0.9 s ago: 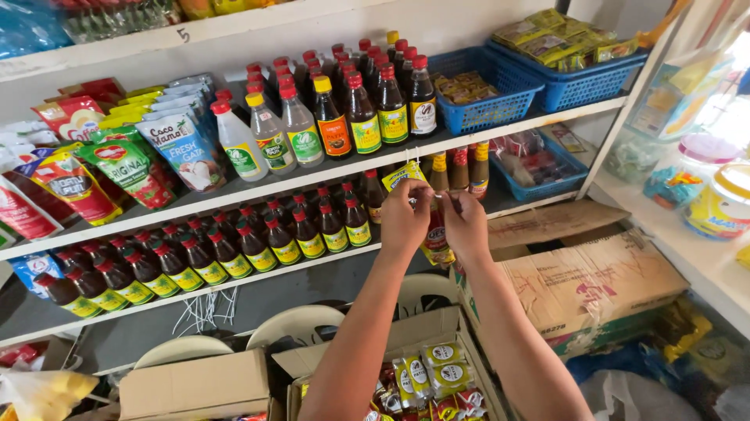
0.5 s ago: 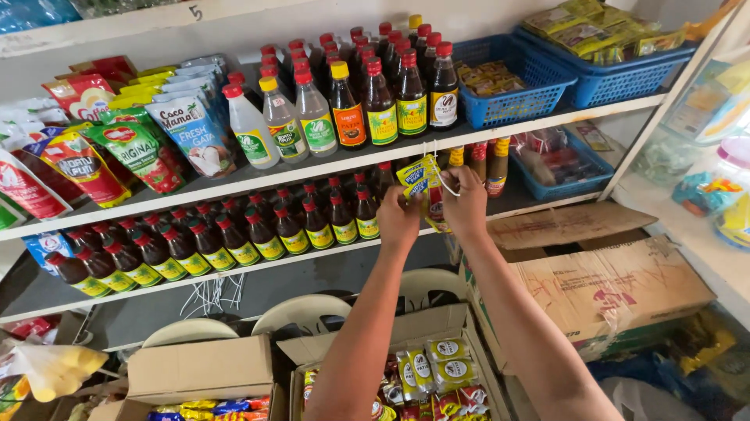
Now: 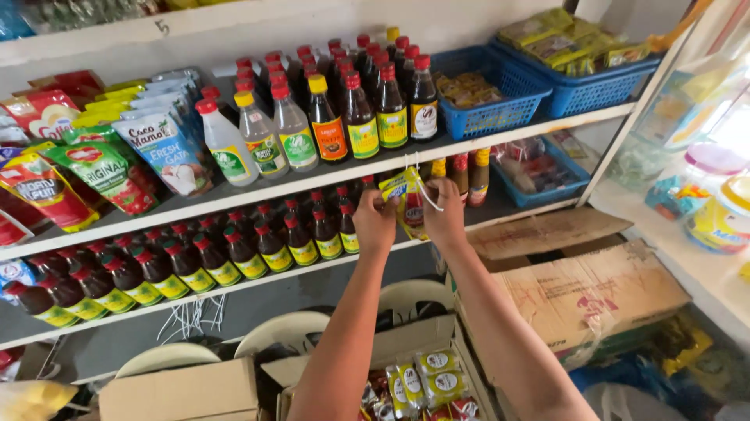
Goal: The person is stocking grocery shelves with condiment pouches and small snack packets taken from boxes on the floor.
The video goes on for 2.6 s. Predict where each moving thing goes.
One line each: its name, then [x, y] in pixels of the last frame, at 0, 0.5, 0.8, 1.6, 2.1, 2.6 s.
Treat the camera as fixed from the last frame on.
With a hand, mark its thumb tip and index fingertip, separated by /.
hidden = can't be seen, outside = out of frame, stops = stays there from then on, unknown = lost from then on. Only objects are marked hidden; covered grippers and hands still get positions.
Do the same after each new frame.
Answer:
yellow UFC ketchup pouch: hidden hidden outside outside outside [322, 412]
left hand: [395, 194]/[383, 192] [395, 319]/[387, 307] [324, 418]/[320, 417] outside outside [303, 388]/[308, 385]
right hand: [426, 189]/[431, 184] [401, 285]/[422, 266] [368, 419]/[374, 406] outside outside [334, 417]/[338, 403]

